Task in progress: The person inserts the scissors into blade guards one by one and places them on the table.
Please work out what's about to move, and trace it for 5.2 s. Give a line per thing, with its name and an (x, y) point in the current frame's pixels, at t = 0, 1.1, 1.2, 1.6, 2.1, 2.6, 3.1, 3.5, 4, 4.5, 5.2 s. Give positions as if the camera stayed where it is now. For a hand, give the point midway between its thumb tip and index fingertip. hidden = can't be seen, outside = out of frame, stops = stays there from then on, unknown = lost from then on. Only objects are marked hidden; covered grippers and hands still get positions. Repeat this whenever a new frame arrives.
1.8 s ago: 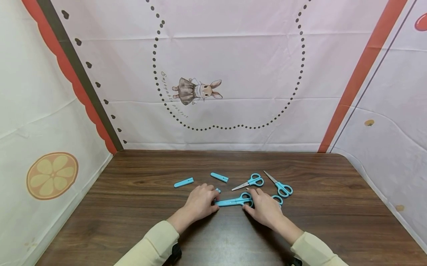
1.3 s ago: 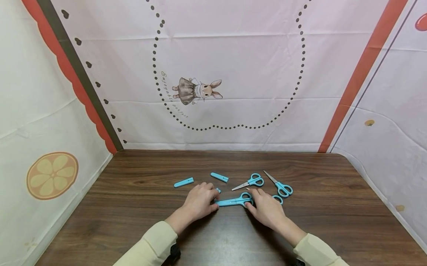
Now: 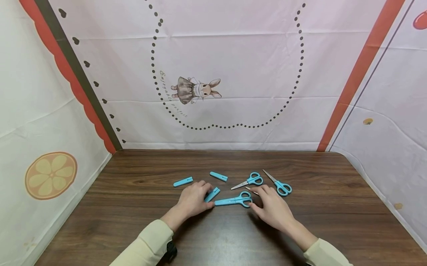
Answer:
blue-handled scissors: (254, 191) (254, 191) (254, 191) (254, 191) (254, 191) (254, 191) (262, 196) (262, 196) (263, 196) (263, 198) (266, 196)
right hand: (248, 197) (259, 194) (260, 194) (264, 194) (267, 196) (267, 197) (267, 199) (267, 200) (268, 200) (271, 200) (274, 196)

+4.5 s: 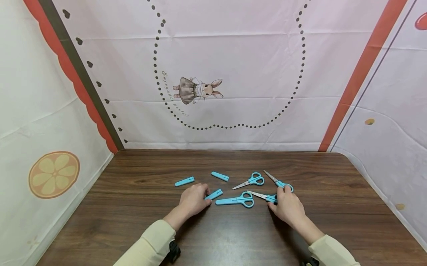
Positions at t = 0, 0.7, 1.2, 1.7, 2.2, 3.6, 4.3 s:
blue blade guard: (213, 194) (213, 195) (212, 196) (212, 194) (209, 194) (198, 193) (196, 191)
blue-handled scissors: (266, 197) (268, 195) (267, 195) (266, 192) (265, 190) (255, 187) (246, 185)
left hand: (207, 199) (207, 198) (205, 198) (205, 197) (203, 197) (191, 196) (188, 194)
right hand: (273, 200) (275, 196) (274, 196) (273, 193) (273, 190) (261, 185) (252, 183)

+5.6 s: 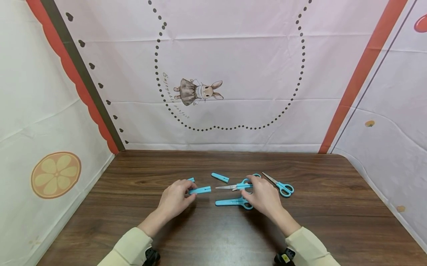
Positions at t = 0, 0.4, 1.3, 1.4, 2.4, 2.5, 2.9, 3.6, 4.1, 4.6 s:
blue blade guard: (200, 190) (202, 191) (205, 191) (205, 192) (208, 192) (208, 192) (209, 192) (210, 192) stops
blue-handled scissors: (237, 187) (235, 188) (232, 189) (232, 189) (230, 190) stops
left hand: (193, 193) (195, 194) (197, 194) (198, 195) (200, 194) (200, 194) (201, 194) (203, 194) stops
right hand: (242, 184) (240, 185) (237, 186) (237, 186) (235, 187) stops

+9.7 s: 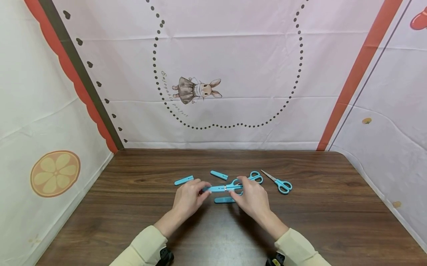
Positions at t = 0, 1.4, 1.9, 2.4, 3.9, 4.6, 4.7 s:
blue blade guard: (214, 189) (212, 188) (209, 191) (204, 194) (188, 192) stops
blue-handled scissors: (226, 188) (223, 188) (220, 191) (216, 194) (199, 191) stops
left hand: (208, 191) (207, 190) (202, 193) (198, 196) (181, 195) stops
right hand: (231, 186) (228, 187) (224, 190) (220, 193) (203, 192) stops

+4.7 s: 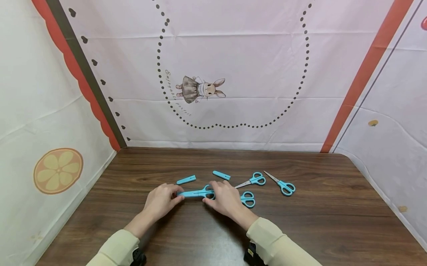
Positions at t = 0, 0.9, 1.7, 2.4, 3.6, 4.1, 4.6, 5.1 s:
left hand: (180, 197) (179, 198) (178, 197) (177, 198) (177, 198) (175, 198) (174, 196) (174, 189)

